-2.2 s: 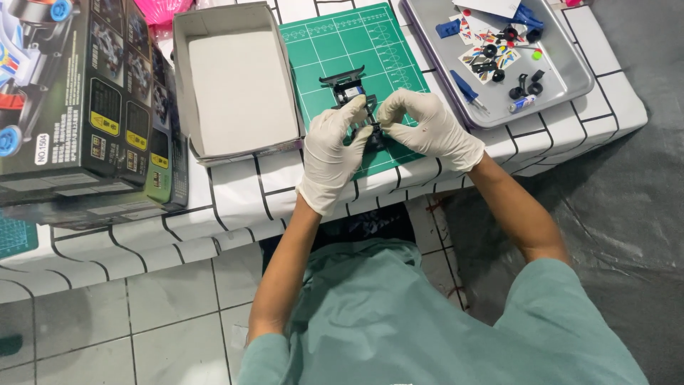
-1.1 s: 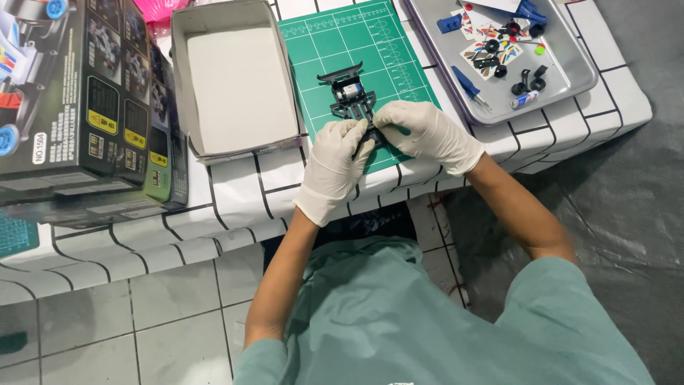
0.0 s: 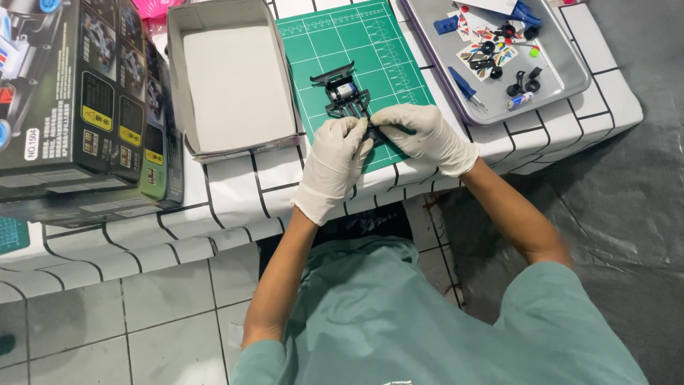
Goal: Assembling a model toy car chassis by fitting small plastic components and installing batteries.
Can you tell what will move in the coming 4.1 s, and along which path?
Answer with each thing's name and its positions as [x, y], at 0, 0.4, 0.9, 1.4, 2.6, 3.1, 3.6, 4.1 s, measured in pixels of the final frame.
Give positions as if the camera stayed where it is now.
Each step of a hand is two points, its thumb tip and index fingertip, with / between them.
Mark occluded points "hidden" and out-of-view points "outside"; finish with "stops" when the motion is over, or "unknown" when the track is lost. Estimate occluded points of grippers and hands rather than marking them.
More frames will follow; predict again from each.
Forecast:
blue and white AA battery: [519, 102] [519, 102] [519, 102] [519, 102] [515, 104] [495, 73] [368, 110] [367, 113]
left hand: [368, 138]/[367, 119] [369, 144]/[365, 118] [372, 142]/[368, 123] [368, 142]/[362, 108] [381, 149]/[355, 126] [372, 146]/[357, 127] stops
right hand: [375, 123]/[369, 121] [371, 119]/[365, 118] [374, 123]/[365, 121] [386, 121]/[373, 115] [516, 99]/[520, 93] [486, 70]/[491, 50] [365, 99]/[365, 91] [361, 105]/[358, 93]

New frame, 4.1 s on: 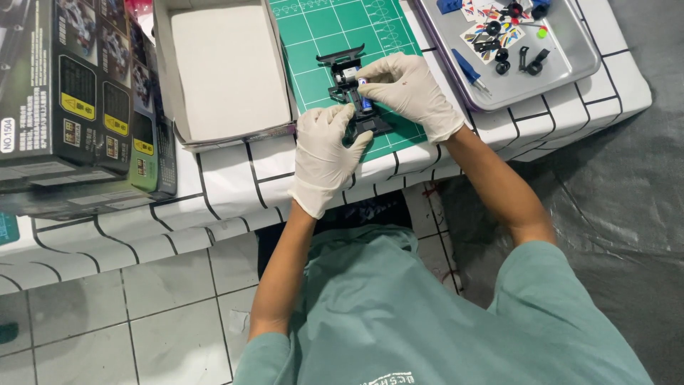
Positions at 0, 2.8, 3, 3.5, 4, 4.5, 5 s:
blue and white AA battery: hidden hidden hidden [467, 67] [486, 53] [368, 82] [351, 116]
left hand: [370, 131]/[354, 108] [374, 133]/[359, 108] [372, 132]/[359, 107] [372, 130]/[357, 108] [368, 131]/[352, 108] [369, 132]/[353, 107] [366, 138]/[340, 95]
right hand: [359, 88]/[355, 76] [498, 7]/outside [496, 11]/[500, 7] [469, 73]/[483, 82] [479, 48]/[484, 48] [368, 88]/[368, 77] [356, 120]/[347, 111]

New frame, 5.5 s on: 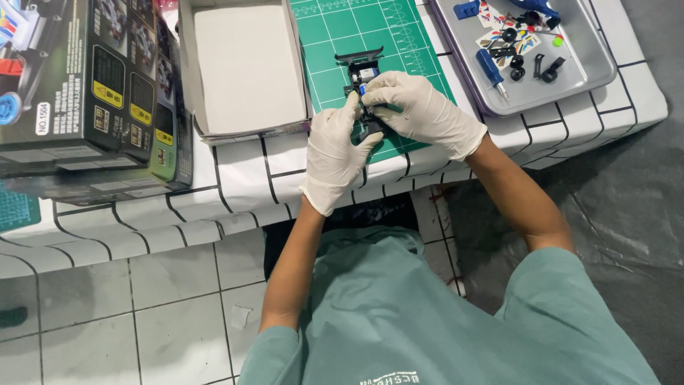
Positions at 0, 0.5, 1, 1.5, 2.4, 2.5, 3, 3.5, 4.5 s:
black toy car chassis: [368, 93] [369, 94] [369, 93] [371, 94] [377, 90] [380, 86] [379, 86] [372, 70] [352, 105]
blue and white AA battery: [364, 91] [364, 91] [364, 91] [381, 95] [377, 84] [376, 82] [375, 79] [368, 62] [348, 110]
blue and white AA battery: [366, 105] [364, 105] [363, 101] [371, 99] [385, 86] [387, 85] [385, 81] [378, 63] [358, 106]
left hand: [380, 140]/[354, 93] [382, 139]/[355, 93] [378, 135]/[358, 93] [371, 129]/[361, 98] [365, 124]/[362, 108] [365, 124]/[363, 108] [366, 116]/[350, 88] [351, 105]/[354, 76] [339, 94]/[335, 82]
right hand: [374, 109]/[363, 105] [382, 104]/[364, 110] [390, 101]/[361, 102] [369, 114]/[381, 77] [403, 81]/[362, 75] [411, 73]/[369, 61] [386, 92]/[386, 57] [380, 76]/[392, 46] [357, 106]/[357, 77]

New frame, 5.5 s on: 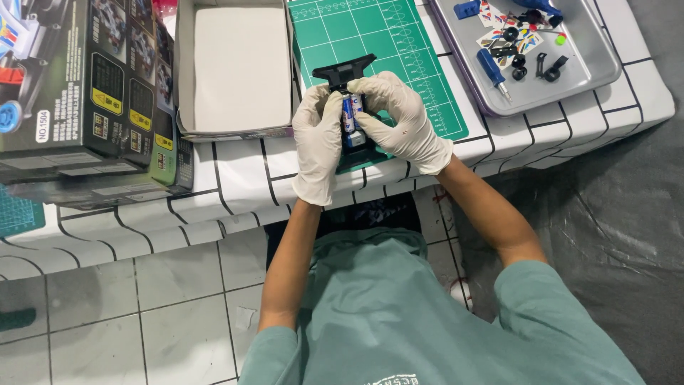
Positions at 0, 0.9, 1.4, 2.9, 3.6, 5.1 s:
black toy car chassis: [353, 111] [352, 112] [352, 112] [363, 104] [366, 109] [370, 109]
blue and white AA battery: [347, 114] [348, 115] [348, 115] [357, 94] [360, 103] hidden
blue and white AA battery: [357, 111] [357, 111] [358, 111] [367, 92] [369, 101] [406, 81]
left hand: [340, 95]/[339, 87] [341, 94]/[338, 86] [342, 93]/[340, 86] [358, 106]/[337, 76] [389, 144]/[350, 100] [395, 147]/[352, 102]
right hand: [354, 109]/[353, 83] [355, 111]/[354, 84] [355, 111]/[354, 85] [366, 101]/[365, 72] [366, 100]/[363, 80] [407, 71]/[407, 69]

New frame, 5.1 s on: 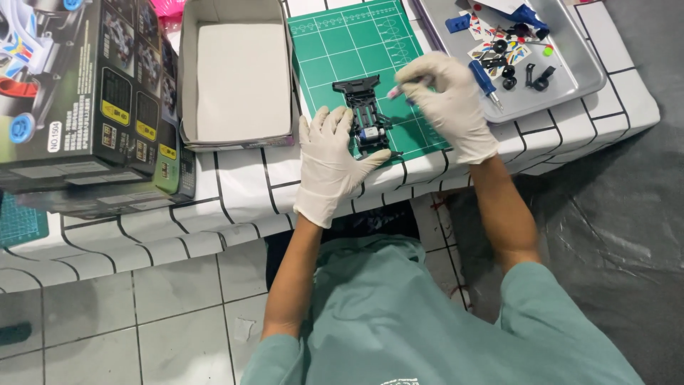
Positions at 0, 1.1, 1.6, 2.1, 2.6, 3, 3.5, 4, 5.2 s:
blue and white AA battery: [400, 91] [486, 85] stops
left hand: [391, 154]/[349, 111] [383, 145]/[353, 106] [350, 92]/[353, 93] [342, 94]/[343, 103] [346, 97]/[348, 104] stops
right hand: [401, 81]/[401, 79] [373, 101]/[371, 78] [364, 99]/[359, 83] [505, 41]/[494, 33] [522, 32]/[515, 41] [464, 28]/[464, 28] [403, 63]/[398, 57] [393, 72]/[393, 75] [368, 96]/[360, 94]

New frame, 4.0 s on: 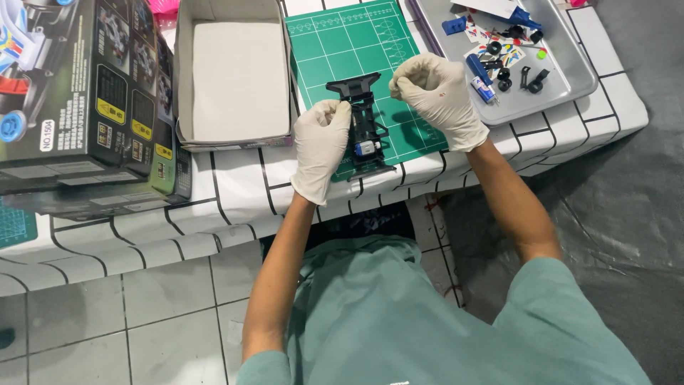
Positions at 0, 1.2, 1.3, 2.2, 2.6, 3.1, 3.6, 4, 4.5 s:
left hand: [345, 105]/[349, 111] [346, 107]/[349, 112] [346, 106]/[349, 112] [352, 110]/[356, 111] [346, 104]/[348, 106] [348, 105]/[346, 100] stops
right hand: [394, 77]/[394, 81] [369, 101]/[361, 99] [369, 101]/[362, 92] [378, 107]/[363, 92] [379, 95]/[387, 64] [362, 102]/[358, 77] [402, 71]/[398, 52] [518, 54]/[505, 54] [511, 61]/[505, 51]

